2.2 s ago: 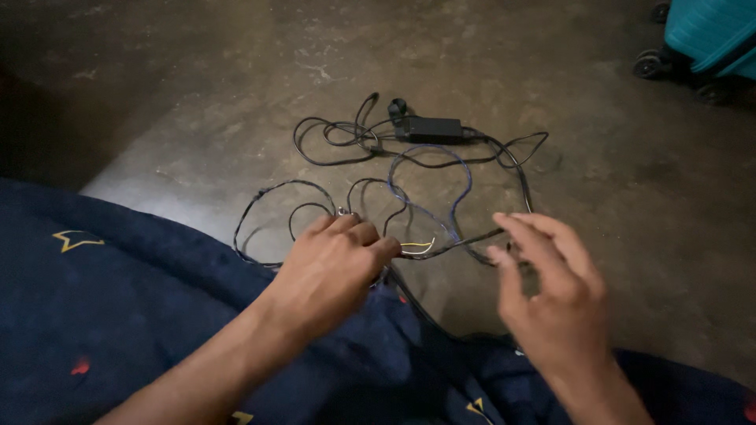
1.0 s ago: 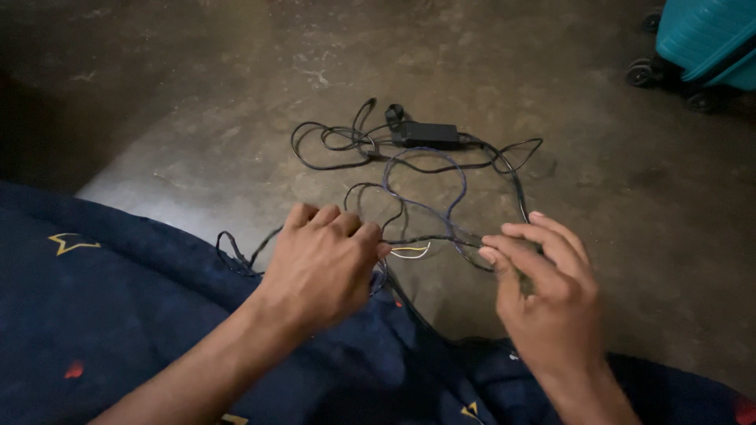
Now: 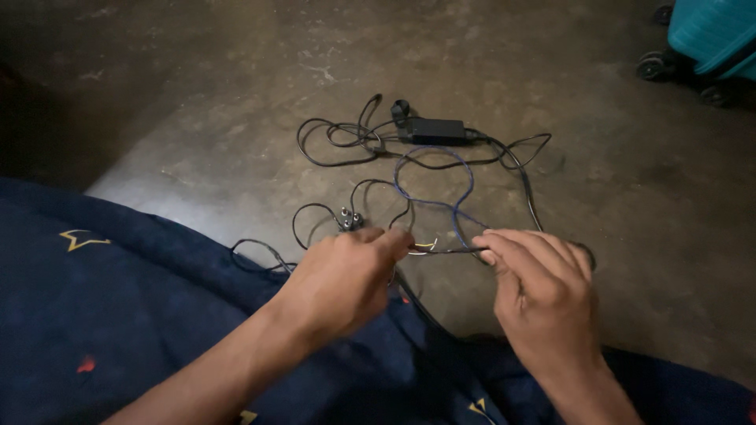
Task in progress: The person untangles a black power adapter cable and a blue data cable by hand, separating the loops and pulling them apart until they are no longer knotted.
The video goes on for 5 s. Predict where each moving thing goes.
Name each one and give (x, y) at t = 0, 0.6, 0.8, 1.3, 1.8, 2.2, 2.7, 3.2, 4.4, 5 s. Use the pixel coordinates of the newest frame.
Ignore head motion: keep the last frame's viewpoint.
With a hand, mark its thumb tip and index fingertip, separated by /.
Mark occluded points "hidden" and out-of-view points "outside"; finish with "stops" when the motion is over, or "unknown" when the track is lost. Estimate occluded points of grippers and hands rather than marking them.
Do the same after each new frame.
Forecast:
long black and blue spliced wire: (446, 250) (429, 272) (427, 273) (435, 226) (433, 234) (427, 269) (440, 256) (442, 255) (447, 234) (439, 229)
left hand: (379, 270)/(404, 245) (405, 281)/(413, 265) (403, 281)/(415, 265) (356, 263)/(373, 235) (383, 264)/(404, 244) (406, 282)/(405, 264) (407, 261)/(388, 257) (408, 258)/(404, 243) (376, 259)/(372, 251) (413, 270)/(401, 259)
right hand: (493, 253)/(484, 238) (453, 285)/(440, 266) (453, 284)/(438, 267) (487, 248)/(483, 241) (452, 270)/(450, 223) (445, 275)/(441, 257) (467, 264)/(462, 243) (478, 263)/(468, 246) (495, 248)/(495, 235) (458, 263)/(468, 210)

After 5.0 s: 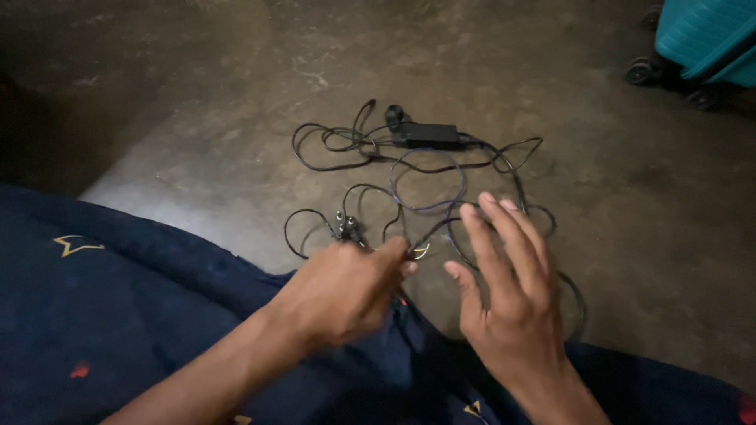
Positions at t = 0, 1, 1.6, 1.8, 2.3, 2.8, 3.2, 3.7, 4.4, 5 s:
long black and blue spliced wire: (432, 231) (426, 226) (437, 266) (442, 254) (429, 258) (454, 233) (452, 240) (466, 243) (446, 244) (424, 232)
left hand: (407, 272)/(395, 262) (378, 221)/(352, 229) (426, 280)/(401, 280) (413, 263)/(389, 268) (404, 266)/(399, 257) (345, 254)/(376, 244) (425, 302)/(428, 274) (398, 301)/(420, 283) (400, 266)/(425, 240) (338, 222)/(350, 220)
right hand: (451, 265)/(460, 213) (478, 257)/(477, 248) (446, 267)/(446, 248) (474, 251)/(477, 240) (444, 269)/(437, 250) (490, 237)/(488, 226) (489, 238)/(490, 224) (525, 226)/(526, 208) (471, 247)/(463, 232) (506, 238)/(500, 228)

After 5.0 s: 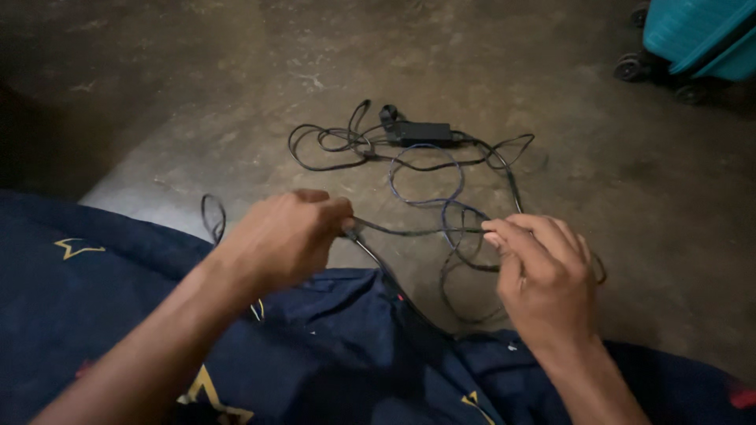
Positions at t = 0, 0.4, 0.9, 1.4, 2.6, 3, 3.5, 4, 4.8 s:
long black and blue spliced wire: (419, 233) (416, 259) (424, 246) (434, 234) (435, 253) (419, 221) (439, 246) (431, 243) (433, 193)
left hand: (334, 224)/(346, 223) (377, 266)/(392, 251) (363, 253)/(380, 239) (403, 257)/(416, 193) (402, 268)/(420, 253) (354, 221)/(374, 207) (413, 268)/(426, 215) (383, 254)/(404, 243) (384, 232)/(385, 167)
right hand: (500, 237)/(494, 227) (431, 278)/(428, 253) (477, 253)/(473, 244) (469, 258)/(471, 250) (450, 260)/(453, 249) (469, 250)/(475, 247) (468, 261)/(457, 244) (467, 255)/(454, 236) (471, 250)/(472, 246)

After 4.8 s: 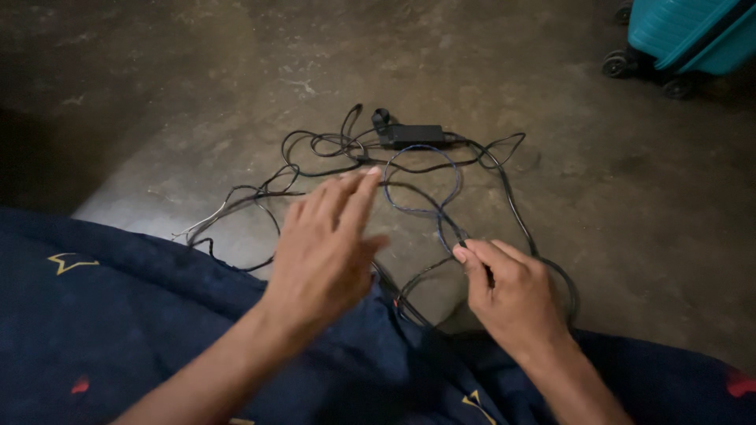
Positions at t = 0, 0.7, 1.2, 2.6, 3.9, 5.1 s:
long black and blue spliced wire: (423, 196) (423, 266) (424, 234) (426, 242) (427, 250) (404, 241)
left hand: (376, 237)/(374, 173) (410, 268)/(405, 258) (380, 221)/(370, 227) (388, 244)/(400, 232) (393, 244)/(389, 247) (333, 181)/(297, 237)
right hand: (463, 251)/(463, 247) (438, 272)/(443, 267) (492, 242)/(483, 228) (453, 254)/(460, 244) (460, 259)/(460, 255) (476, 249)/(479, 243)

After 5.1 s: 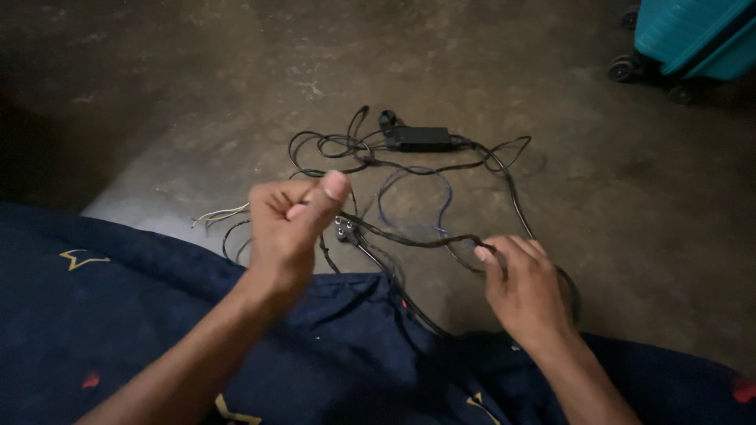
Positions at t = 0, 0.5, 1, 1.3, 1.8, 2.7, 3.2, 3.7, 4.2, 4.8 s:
long black and blue spliced wire: (411, 242) (428, 221) (438, 246) (428, 217) (426, 172) (424, 223) (416, 193) (436, 234) (431, 229) (406, 191)
left hand: (342, 181)/(306, 236) (411, 251)/(394, 184) (419, 253)/(402, 242) (395, 211)/(385, 204) (344, 202)/(330, 158) (387, 218)/(382, 214) (336, 169)/(335, 169) (389, 237)/(395, 174) (397, 232)/(395, 227) (316, 163)/(317, 163)
right hand: (482, 251)/(484, 245) (481, 239)/(487, 229) (465, 255)/(458, 239) (475, 251)/(468, 242) (513, 230)/(492, 255) (462, 251)/(466, 243) (484, 237)/(489, 233) (478, 243)/(488, 231) (457, 259)/(461, 251) (483, 246)/(478, 236)

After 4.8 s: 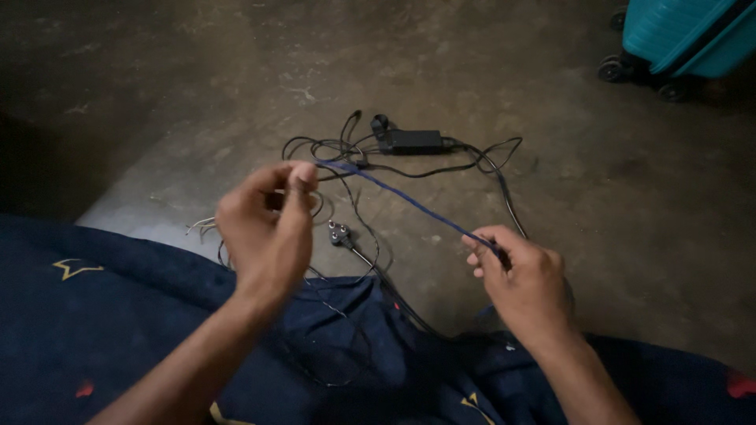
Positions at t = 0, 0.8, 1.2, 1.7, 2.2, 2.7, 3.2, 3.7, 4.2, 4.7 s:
long black and blue spliced wire: (396, 192) (380, 185) (373, 196) (408, 213) (421, 266) (418, 241) (408, 228) (426, 272) (438, 265) (444, 270)
left hand: (305, 167)/(307, 167) (414, 288)/(431, 233) (394, 279)/(412, 253) (347, 211)/(343, 205) (391, 280)/(405, 266) (386, 236)/(387, 239) (340, 218)/(338, 163) (419, 283)/(420, 258) (417, 281)/(406, 285) (416, 281)/(406, 298)
right hand: (474, 245)/(469, 236) (449, 271)/(438, 251) (431, 280)/(429, 273) (499, 254)/(492, 251) (443, 280)/(434, 260) (464, 259)/(455, 245) (524, 238)/(517, 217) (442, 267)/(448, 254) (469, 248)/(457, 236) (485, 247)/(480, 231)

